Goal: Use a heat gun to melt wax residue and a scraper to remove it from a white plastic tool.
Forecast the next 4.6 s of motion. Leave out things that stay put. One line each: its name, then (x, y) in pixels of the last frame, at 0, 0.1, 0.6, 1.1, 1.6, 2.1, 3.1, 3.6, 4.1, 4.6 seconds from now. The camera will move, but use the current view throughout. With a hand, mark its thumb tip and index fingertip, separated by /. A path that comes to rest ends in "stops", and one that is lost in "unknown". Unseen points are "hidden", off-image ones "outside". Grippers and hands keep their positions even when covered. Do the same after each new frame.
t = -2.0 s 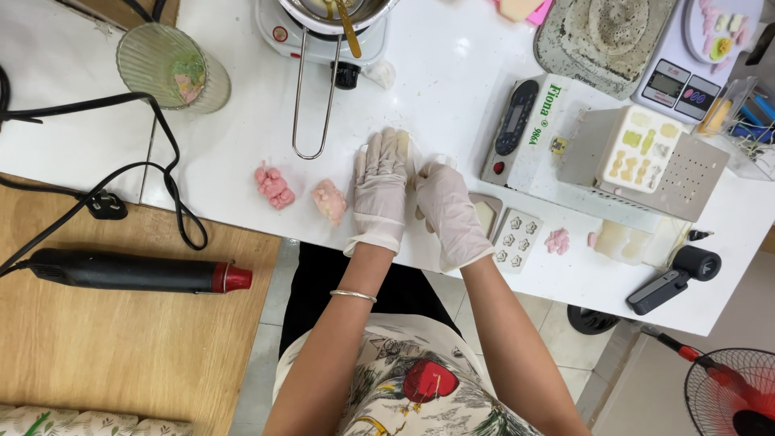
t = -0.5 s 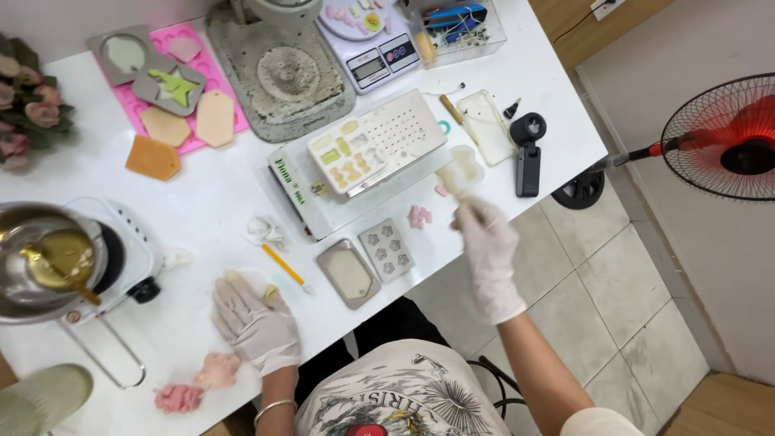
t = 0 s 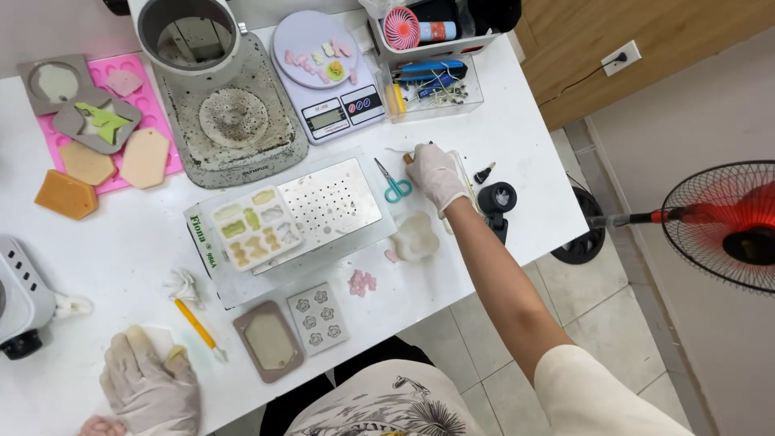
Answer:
wooden-handled metal scraper: (408, 157) (407, 157) (440, 266) (187, 391) (94, 392) (108, 384) hidden hidden hidden hidden
left hand: (180, 354)/(132, 331) (176, 354)/(130, 335) (173, 392)/(121, 379) (191, 378)/(127, 365) (182, 384)/(129, 364) (183, 382)/(134, 362) (183, 378)/(131, 363) (178, 376)/(134, 362) (182, 377)/(136, 361) (185, 380)/(138, 361)
right hand: (411, 163)/(417, 160) (409, 163)/(420, 157) (460, 263)/(460, 262) (212, 400)/(221, 388) (147, 407)/(135, 374) (157, 403)/(150, 366) (177, 401)/(160, 359) (181, 407)/(158, 365) (176, 408)/(161, 365) (168, 399)/(159, 360)

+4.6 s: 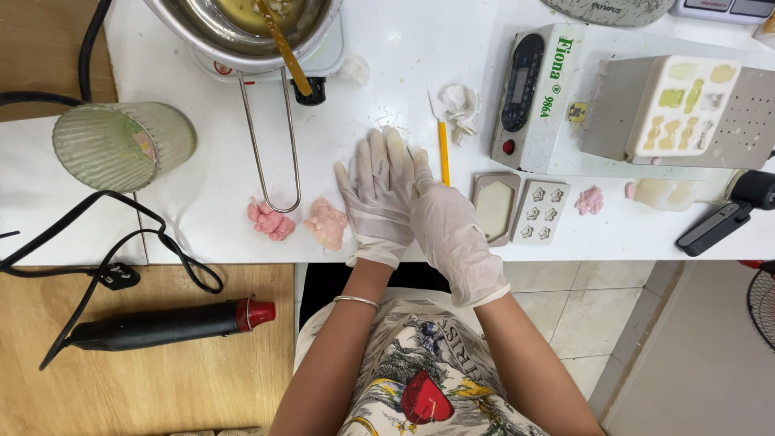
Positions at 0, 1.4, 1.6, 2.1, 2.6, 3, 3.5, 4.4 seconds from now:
wooden-handled metal scraper: hidden (416, 145) (416, 150) (416, 162) (414, 155) stops
left hand: (413, 180)/(392, 138) (439, 190)/(392, 135) (438, 191)/(391, 135) (430, 193)/(389, 133) (422, 187)/(389, 134) (424, 184)/(389, 133) (433, 187)/(393, 134) (421, 182)/(388, 127)
right hand: (420, 193)/(421, 150) (428, 149)/(442, 152) (418, 162)/(428, 164) (424, 191)/(422, 163) (421, 185)/(418, 159) (421, 185)/(421, 161) (422, 176)/(422, 165) (420, 179)/(419, 175)

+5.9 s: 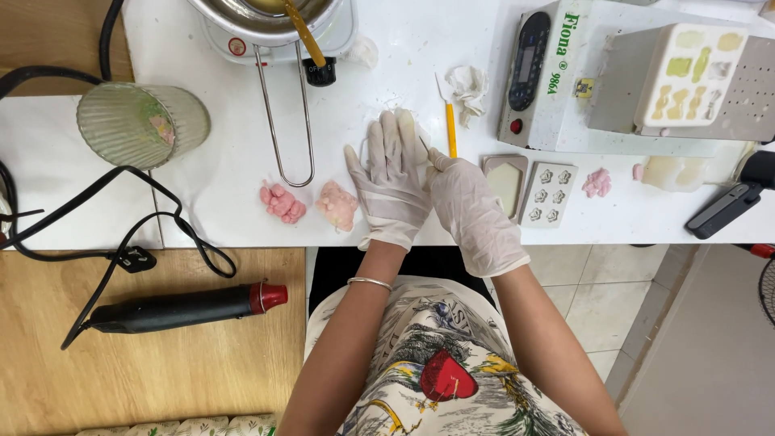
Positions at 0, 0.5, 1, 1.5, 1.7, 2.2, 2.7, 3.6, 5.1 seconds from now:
right hand: (426, 181)/(436, 173) (426, 168)/(426, 160) (429, 171)/(430, 159) (423, 167)/(424, 157) (427, 172)/(434, 161) (424, 172)/(421, 165) (430, 178)/(430, 174) (424, 171)/(411, 179) (424, 172)/(426, 170)

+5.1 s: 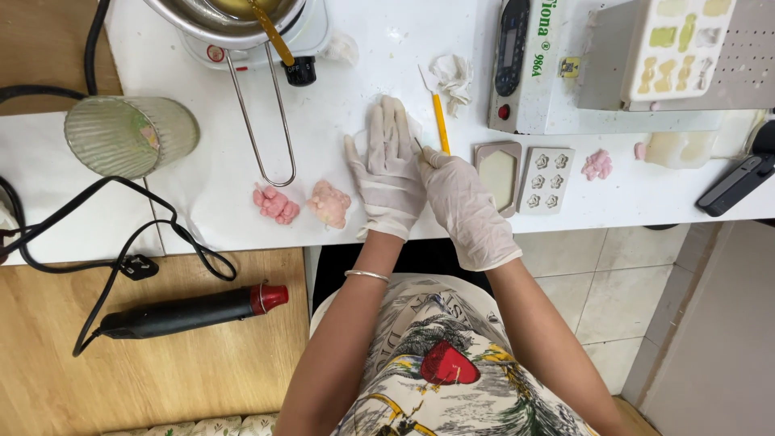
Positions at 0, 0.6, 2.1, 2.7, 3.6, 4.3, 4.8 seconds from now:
wooden-handled metal scraper: (419, 147) (424, 155) (426, 152) (427, 159) (427, 154) (456, 180) hidden
left hand: (414, 152)/(395, 105) (412, 148)/(393, 102) (416, 149)/(397, 101) (411, 148)/(395, 98) (416, 150)/(396, 101) (427, 166)/(407, 108) (436, 165)/(394, 115)
right hand: (420, 163)/(423, 161) (428, 173)/(426, 168) (429, 170)/(429, 165) (431, 186)/(431, 173) (431, 175)/(431, 166) (457, 193)/(454, 187) (483, 165)/(495, 121)

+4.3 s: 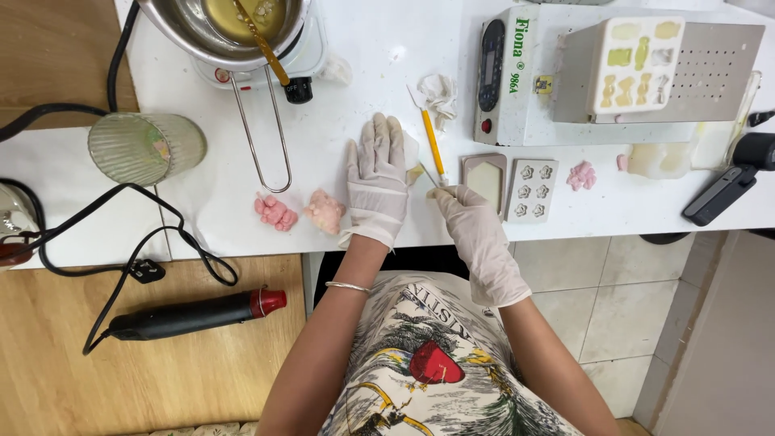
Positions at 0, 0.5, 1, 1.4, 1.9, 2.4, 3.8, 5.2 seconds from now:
wooden-handled metal scraper: (434, 183) hidden hidden hidden (450, 161) stops
yellow craft knife: (432, 143) (432, 143) (432, 143) (432, 143) (432, 143) (432, 143) (425, 137) (414, 168)
white wax slab: (408, 151) (404, 153) (442, 188) (454, 239) (450, 240) (454, 243) (404, 246) (395, 166)
thin white wax shard: hidden hidden hidden hidden hidden (499, 230) (395, 119) (395, 119)
left hand: (412, 174)/(390, 120) (422, 173)/(381, 128) (488, 216)/(478, 194) (514, 255)/(524, 221) (502, 257)/(502, 230) (489, 267)/(486, 248) (426, 289)/(405, 226) (382, 176)/(389, 149)
right hand: (438, 197)/(438, 193) (465, 172)/(474, 131) (460, 166)/(462, 186) (484, 189)/(459, 205) (483, 198)/(452, 199) (500, 192)/(506, 243) (429, 154)/(436, 151) (439, 213)/(433, 161)

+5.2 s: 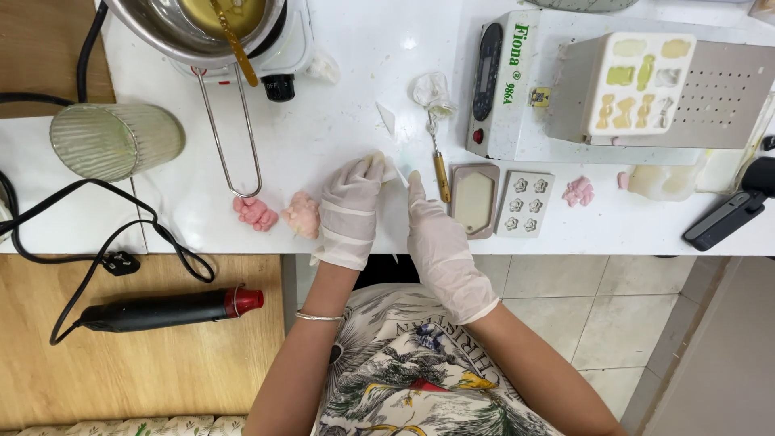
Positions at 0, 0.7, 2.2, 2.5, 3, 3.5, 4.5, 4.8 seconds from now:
white wax slab: (386, 173) (389, 174) (385, 173) (384, 176) (377, 209) (351, 299) (381, 291) (378, 261)
triangular white wax shard: hidden hidden hidden hidden (423, 170) (465, 217) (414, 298) (479, 248)
left hand: (370, 186)/(377, 158) (369, 185)/(377, 153) (367, 188)/(375, 155) (366, 189)/(377, 157) (385, 220)/(382, 199) (357, 205)/(403, 262) (422, 223)/(432, 251) (363, 201)/(392, 225)
right hand: (427, 227)/(423, 172) (425, 224)/(413, 174) (407, 203)/(407, 181) (400, 196)/(402, 190) (431, 187)/(420, 190) (476, 231)/(462, 214) (451, 327)/(435, 298) (495, 263)/(488, 244)

